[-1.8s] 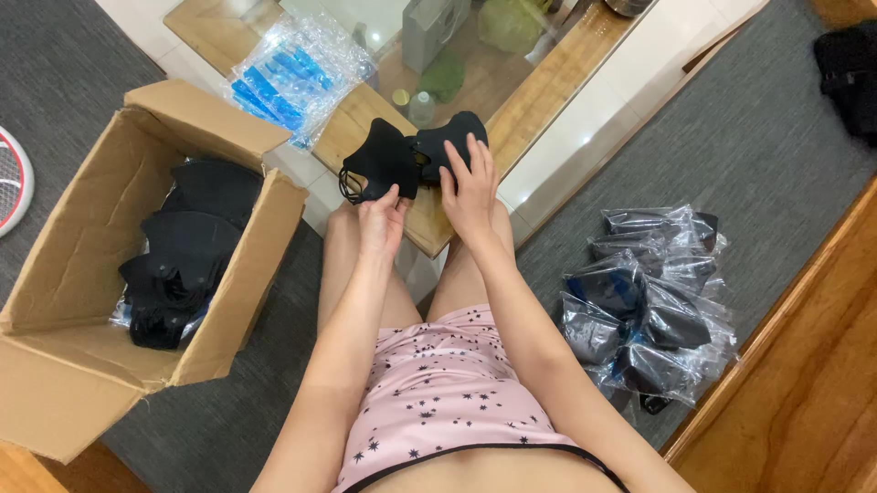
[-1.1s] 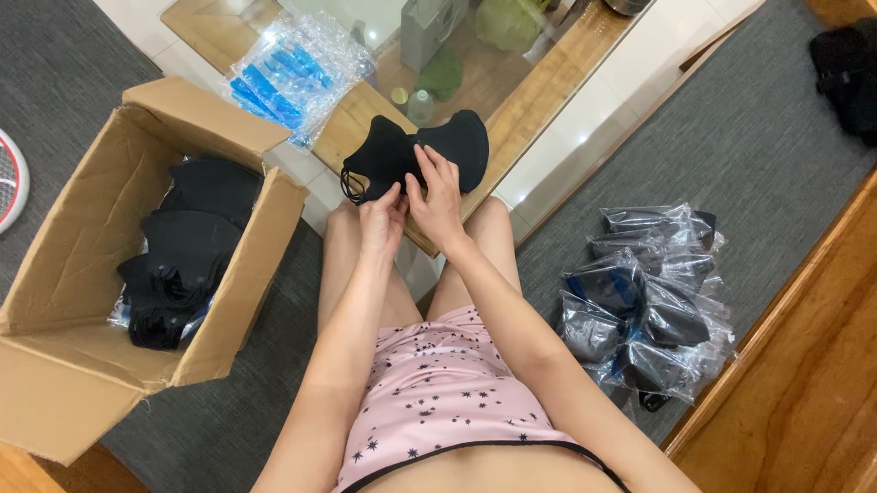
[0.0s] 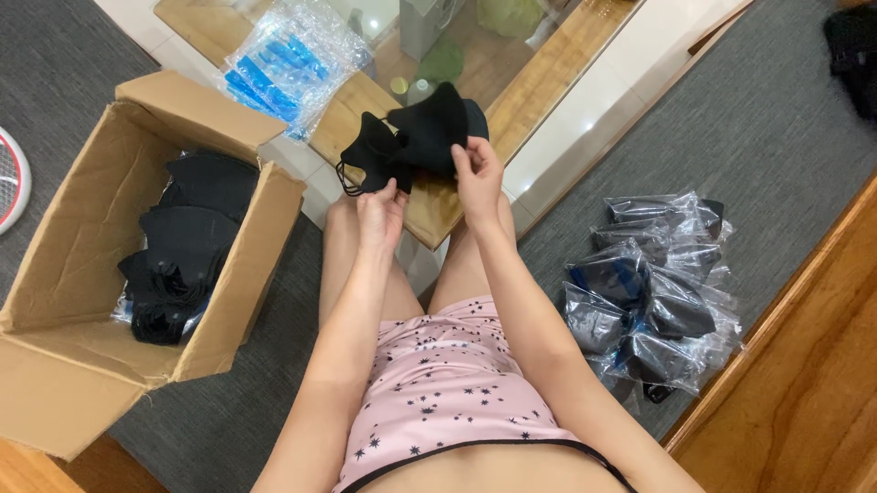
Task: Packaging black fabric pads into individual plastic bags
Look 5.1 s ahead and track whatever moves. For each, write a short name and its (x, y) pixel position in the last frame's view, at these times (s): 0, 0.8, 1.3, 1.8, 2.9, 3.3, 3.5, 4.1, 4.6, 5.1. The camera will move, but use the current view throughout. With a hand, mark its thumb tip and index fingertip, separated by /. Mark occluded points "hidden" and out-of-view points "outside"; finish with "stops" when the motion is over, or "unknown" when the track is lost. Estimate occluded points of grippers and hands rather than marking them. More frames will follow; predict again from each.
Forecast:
black fabric mask: (433, 129) (453, 130) (463, 126) (463, 126) (463, 126) hidden hidden hidden hidden hidden
black fabric mask: (375, 153) (378, 149) (379, 149) (380, 146) (422, 138) (453, 136) stops
left hand: (396, 179)/(386, 189) (395, 175)/(384, 182) (395, 173)/(384, 174) (396, 170)/(389, 168) (394, 174)/(382, 165) (395, 174)/(380, 165) (394, 174)/(379, 164) (393, 171)/(376, 163) (394, 170)/(377, 163) (402, 171)/(389, 162)
right hand: (455, 148)/(457, 141) (445, 161)/(454, 124) (441, 165)/(443, 133) (411, 166)/(412, 139) (449, 146)/(449, 138) (482, 151)/(484, 145) (481, 154)/(491, 140) (444, 167)/(449, 134) (444, 163)/(448, 131) (407, 168)/(409, 158)

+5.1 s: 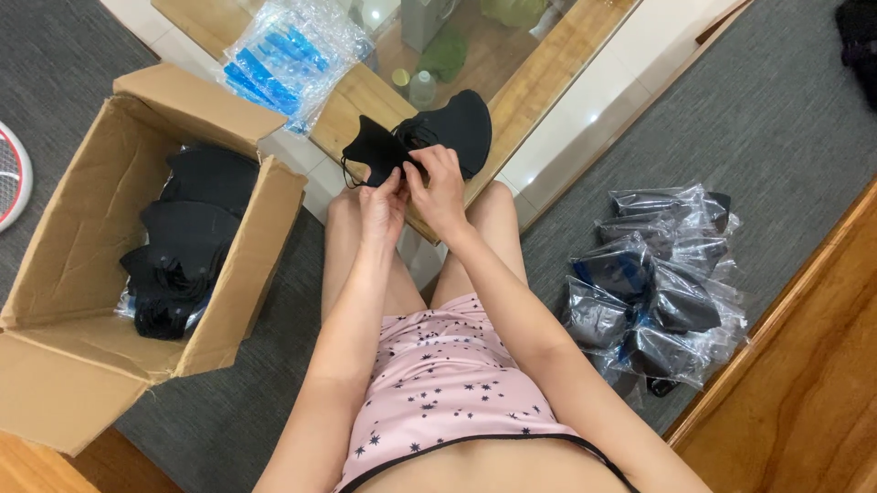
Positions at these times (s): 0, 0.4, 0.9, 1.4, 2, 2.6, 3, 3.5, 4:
stack of black fabric masks: (452, 131) (452, 131) (460, 131) (454, 146) (448, 199) (479, 220) (491, 230) (475, 236) (462, 232)
black fabric mask: (377, 151) (437, 117) (449, 134) hidden hidden hidden hidden hidden hidden
left hand: (400, 168)/(386, 159) (381, 166)/(377, 162) (416, 142)/(405, 122) (431, 160)/(417, 132) (436, 202)/(424, 175) (438, 189)/(435, 154) (444, 202)/(448, 156) (438, 202)/(449, 160) (430, 206)/(447, 159)
right hand: (405, 165)/(406, 155) (461, 136)/(462, 133) (467, 152)/(490, 126) (459, 165)/(479, 141) (467, 202)/(489, 187) (459, 194)/(476, 168) (458, 199)/(472, 159) (455, 204)/(460, 160) (455, 207)/(458, 171)

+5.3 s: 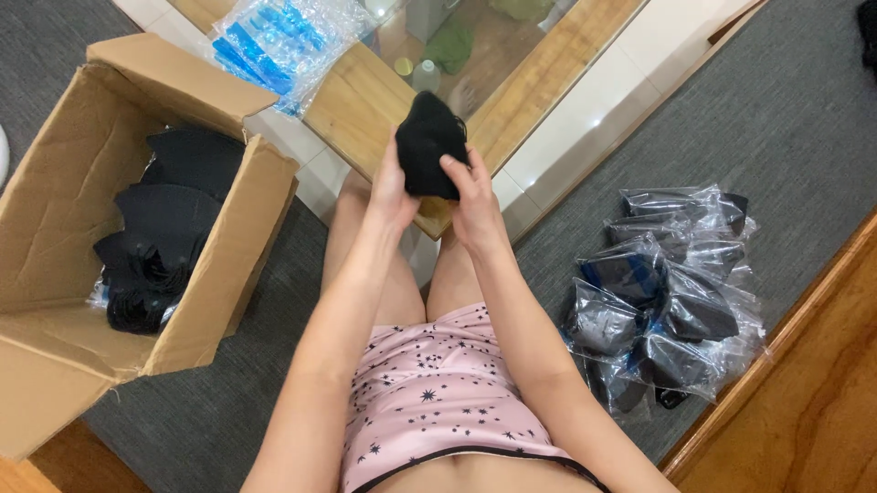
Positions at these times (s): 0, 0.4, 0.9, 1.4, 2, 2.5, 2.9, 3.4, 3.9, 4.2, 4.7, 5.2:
stack of black fabric masks: (432, 145) (443, 131) (444, 131) (460, 136) (481, 142) (462, 158) (459, 161) (449, 170) (441, 148) (452, 157) (433, 194) (399, 175)
clear plastic bag with blue print: hidden (290, 32) (307, 32) (389, 90) (395, 132) (391, 123) (426, 110) (417, 123) (434, 146) (450, 155) (433, 193) (409, 167)
left hand: (391, 125)/(419, 128) (332, 87)/(307, 36) (322, 67)/(315, 70) (383, 133)/(389, 129) (431, 157)/(411, 148) (419, 147)/(417, 147) (443, 163)/(442, 158) (419, 155)/(383, 141) (445, 177)/(442, 172) (407, 179)/(411, 172) (419, 200)/(420, 186) (374, 177)/(393, 170)
right hand: (440, 151)/(444, 131) (462, 145)/(458, 138) (461, 147)/(458, 136) (472, 141)/(477, 135) (489, 148)/(499, 140) (472, 155)/(485, 147) (474, 147)/(479, 147) (465, 157)/(470, 158) (443, 161)/(453, 143) (461, 175)/(473, 142) (438, 213)/(437, 168) (432, 208)/(500, 149)

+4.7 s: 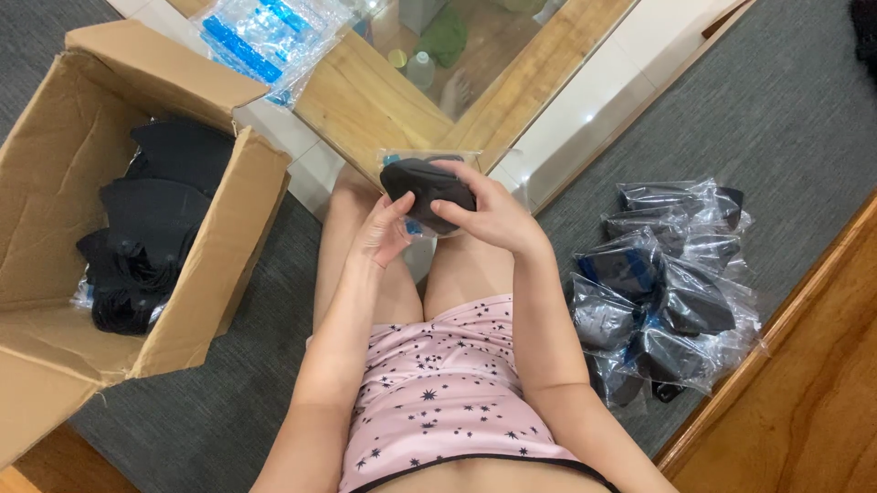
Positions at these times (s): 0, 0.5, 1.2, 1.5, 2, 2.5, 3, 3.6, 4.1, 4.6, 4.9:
stack of black fabric masks: (428, 192) (393, 172) (653, 208) (726, 301) (724, 328) (719, 345) (713, 355) stops
clear plastic bag with blue print: (428, 190) (402, 164) (653, 204) (728, 302) (731, 329) (722, 345) (715, 354) stops
thick stack of black fabric masks: (144, 223) (144, 223) (144, 223) (144, 223) (144, 223) (144, 223) (144, 223) (147, 214) (155, 212) (142, 223) (115, 223)
left hand: (412, 198)/(414, 184) (366, 174)/(386, 168) (433, 210)/(438, 180) (434, 209)/(443, 186) (430, 208)/(439, 187) (425, 209)/(433, 187) (337, 194)/(331, 169) (100, 228)/(58, 218) (126, 208)/(100, 214) (127, 213)/(101, 229) (96, 214)/(50, 212)
right hand: (434, 212)/(432, 165) (427, 207)/(496, 145) (671, 221)/(701, 208) (753, 316)/(778, 318) (740, 342)/(781, 355) (736, 371)/(786, 401) (563, 196)/(583, 173) (450, 221)/(446, 209) (459, 222)/(455, 209) stops

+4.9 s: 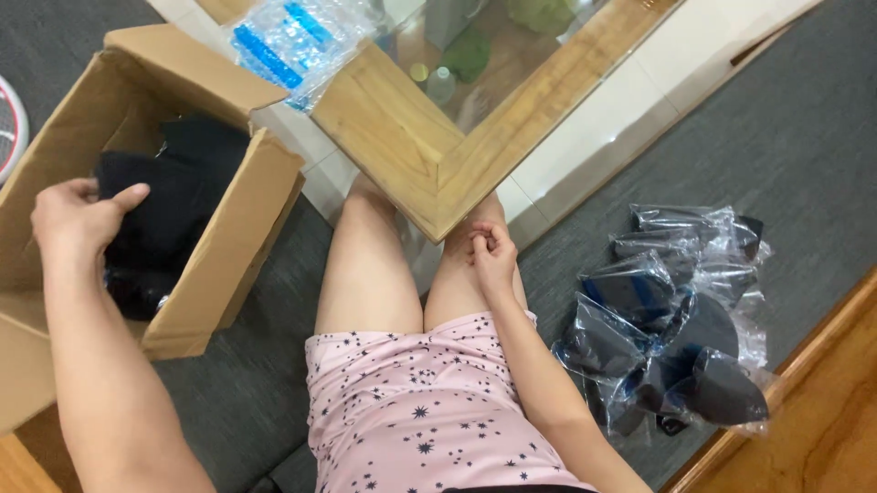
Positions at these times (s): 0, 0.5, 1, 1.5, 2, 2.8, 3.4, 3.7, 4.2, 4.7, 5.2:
thick stack of black fabric masks: (153, 208) (144, 142) (463, 177) (454, 171) (453, 174) (436, 145) (426, 144) (424, 141) (405, 140) (415, 137) (419, 136)
black fabric mask: hidden hidden hidden hidden hidden (448, 139) (448, 126) (451, 125) (493, 123) stops
left hand: (138, 197)/(97, 193) (151, 153)/(102, 129) (446, 190)/(478, 158) (450, 194)/(451, 153) (445, 191)/(456, 159) (444, 157)/(442, 152) (443, 150)/(436, 153) (446, 156)/(433, 150) (417, 151)/(409, 141) (429, 148)/(419, 144) (427, 157)/(427, 144)
right hand: (477, 235)/(474, 226) (477, 221)/(477, 206) (465, 197)/(479, 159) (467, 197)/(471, 155) (464, 197)/(468, 165) (455, 162)/(475, 131) (450, 159)/(459, 143) (463, 144)/(469, 134) (504, 139)/(519, 128) (490, 149)/(497, 127) (459, 147)/(469, 119)

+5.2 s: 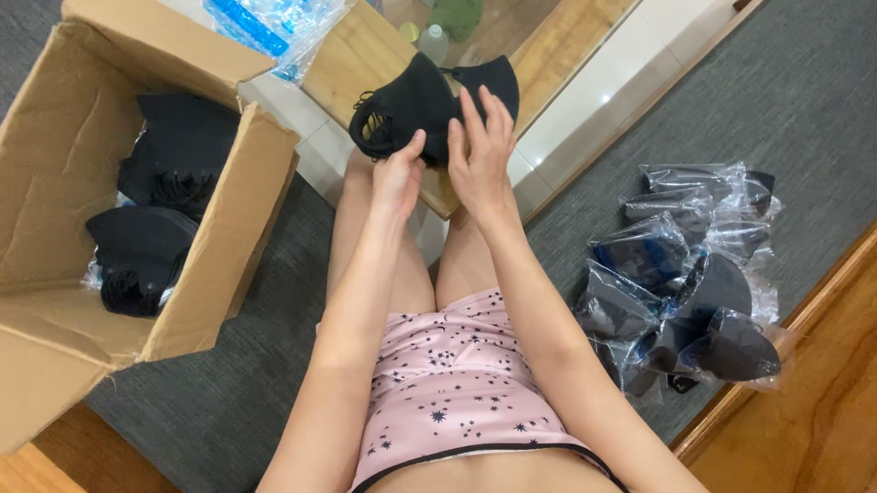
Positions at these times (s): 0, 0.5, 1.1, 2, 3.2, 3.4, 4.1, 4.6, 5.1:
black fabric mask: (417, 104) (425, 97) (482, 65) (484, 87) (488, 93) (488, 93) hidden hidden hidden
black fabric mask: hidden hidden (411, 113) (411, 111) (423, 101) (425, 98) (487, 91) (484, 87) (484, 83)
left hand: (419, 136)/(417, 121) (428, 123)/(416, 124) (413, 139)/(410, 124) (413, 141)/(410, 125) (429, 128)/(414, 124) (426, 129)/(411, 123) (406, 143)/(399, 124) (412, 144)/(407, 126) (415, 144)/(409, 126)
right hand: (453, 124)/(462, 92) (433, 132)/(435, 120) (502, 101)/(501, 95) (482, 126)/(489, 98) (438, 127)/(440, 118) (448, 124)/(450, 114) (514, 110)/(519, 96) (490, 120)/(497, 98) (479, 117)/(481, 90)

